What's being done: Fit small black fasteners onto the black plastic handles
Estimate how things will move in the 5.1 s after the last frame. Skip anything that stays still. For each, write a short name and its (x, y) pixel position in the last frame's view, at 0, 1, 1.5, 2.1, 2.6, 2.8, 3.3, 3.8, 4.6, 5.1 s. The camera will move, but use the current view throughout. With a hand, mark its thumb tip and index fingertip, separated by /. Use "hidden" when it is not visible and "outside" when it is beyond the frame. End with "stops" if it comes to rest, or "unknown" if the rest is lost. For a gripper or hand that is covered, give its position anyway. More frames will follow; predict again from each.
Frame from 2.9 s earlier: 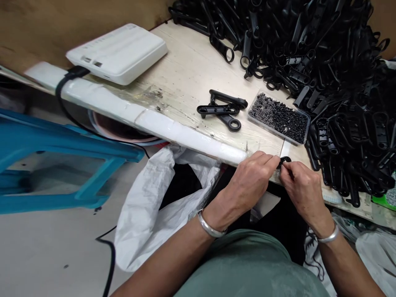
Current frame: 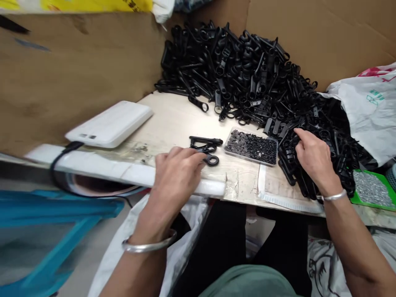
black plastic handle with ring end: (209, 159) (216, 165) (209, 158) (200, 155) (236, 176) (236, 177) (245, 175) (239, 177) stops
black plastic handle with ring end: (204, 148) (209, 150) (208, 147) (202, 142) (202, 146) (205, 149) (193, 150) stops
left hand: (201, 161)/(205, 162) (213, 160)/(212, 166) (196, 156)/(203, 151) (190, 150)/(198, 141) (194, 151)/(201, 151) (194, 152)/(206, 155) (239, 176)/(239, 180) (237, 148)/(240, 154) stops
right hand: (301, 144)/(293, 132) (221, 170)/(215, 161) (219, 167)/(218, 167) (201, 173)/(201, 166) (253, 175)/(246, 179) (255, 175)/(250, 178) (265, 147)/(259, 147) (267, 149)/(262, 150) (267, 156)/(265, 158) (264, 157)/(262, 158)

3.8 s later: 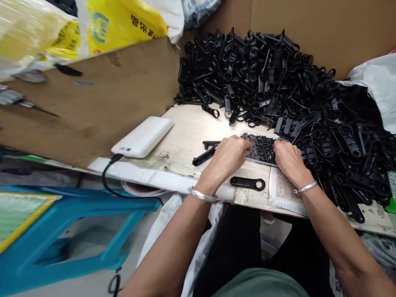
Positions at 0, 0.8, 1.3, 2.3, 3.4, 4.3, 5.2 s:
small black screw: hidden (278, 154) (275, 157) (273, 158) (260, 146) (259, 147) (266, 157)
left hand: (247, 151)/(251, 156) (252, 148)/(253, 156) (250, 149)/(253, 157) (252, 145)/(258, 146) (259, 146)/(261, 144) (257, 148)/(260, 147) (259, 158)/(255, 154)
right hand: (279, 149)/(274, 151) (279, 158)/(277, 160) (276, 160)/(273, 161) (273, 162)/(273, 158) (259, 147)/(261, 146) (261, 150)/(257, 151) (267, 157)/(267, 153)

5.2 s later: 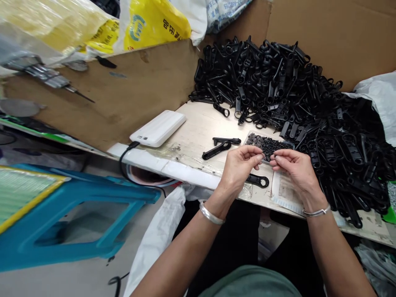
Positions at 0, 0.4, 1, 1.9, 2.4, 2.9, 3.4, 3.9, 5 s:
black plastic handle with ring end: (256, 180) (256, 180) (256, 180) (256, 180) (257, 187) (266, 182) (267, 185) (274, 185) (271, 186)
small black screw: (272, 157) (282, 171) (280, 178) (276, 183) (282, 184) (287, 184) (279, 185) hidden (279, 189)
left hand: (267, 156)/(263, 153) (279, 172)/(272, 167) (283, 180)/(275, 172) (272, 183)/(279, 185) (260, 183)/(269, 177) (258, 184)/(261, 184) (261, 189)/(264, 185) (271, 181)/(272, 184) (263, 186)/(272, 183)
right hand: (273, 157)/(273, 154) (284, 174)/(283, 168) (280, 180)/(284, 177) (277, 185)/(274, 187) (281, 182)/(281, 181) (289, 184)/(287, 186) (283, 187)/(280, 190) stops

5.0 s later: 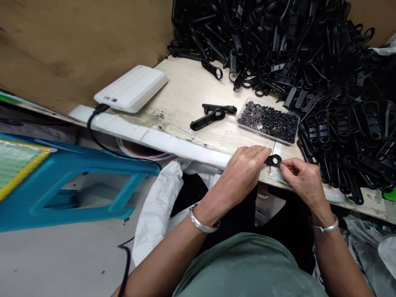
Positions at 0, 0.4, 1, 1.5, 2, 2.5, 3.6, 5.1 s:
black plastic handle with ring end: (270, 161) (270, 161) (270, 161) (269, 162) (270, 162) (269, 163) (273, 162) (261, 163)
left hand: (261, 161)/(272, 158) (259, 166)/(268, 163) (257, 165)/(268, 162) (260, 165)/(270, 163) (259, 164)/(268, 166) (262, 166)/(270, 162) (268, 169)/(276, 162) (261, 168)/(265, 154)
right hand: (284, 166)/(280, 169) (284, 165)/(281, 168) (276, 164)/(275, 171) (277, 163)/(275, 173) (277, 163)/(276, 167) (274, 162)/(272, 167) (274, 162)/(282, 154) (278, 155)/(274, 153)

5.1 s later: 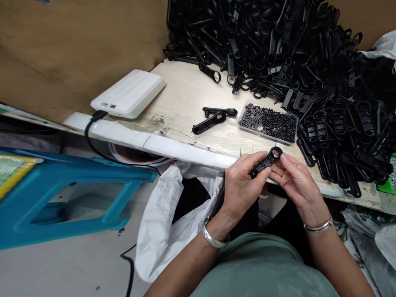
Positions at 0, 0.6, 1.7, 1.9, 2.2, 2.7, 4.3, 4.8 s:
black plastic handle with ring end: (265, 163) (266, 163) (266, 164) (268, 163) (266, 167) (352, 123) hidden hidden
black plastic handle with ring end: (209, 124) (209, 124) (209, 124) (209, 124) (209, 124) hidden (269, 151) (269, 151)
right hand: (281, 154)/(277, 152) (277, 155)/(274, 153) (278, 159)/(278, 149) (279, 158)/(279, 149) (274, 160)/(274, 146) (358, 114)/(355, 96) (274, 131)/(271, 133) (282, 123)/(276, 126)

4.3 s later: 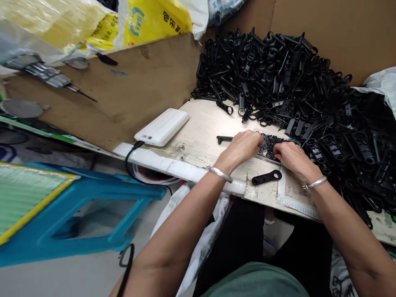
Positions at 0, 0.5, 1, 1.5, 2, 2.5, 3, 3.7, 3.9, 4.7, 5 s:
small black screw: hidden hidden (286, 152) (284, 155) (274, 152) (270, 147) (285, 164) (296, 172) (293, 178) (300, 184) (301, 186)
left hand: (254, 147)/(261, 151) (260, 143)/(263, 150) (260, 144)/(264, 151) (265, 148)/(266, 146) (273, 152)/(271, 149) (269, 148)/(265, 145) (282, 162)/(274, 156) (292, 171)/(281, 167) (292, 173)/(281, 169) (295, 189)/(283, 180) (297, 190)/(285, 182)
right hand: (278, 155)/(275, 157) (285, 149)/(279, 152) (287, 153)/(287, 151) (285, 157)/(285, 154) (274, 149)/(277, 150) (272, 149)/(269, 148) (289, 164)/(287, 160) (298, 176)/(296, 173) (298, 178)/(295, 174) (302, 189)/(303, 184) (304, 190)/(301, 183)

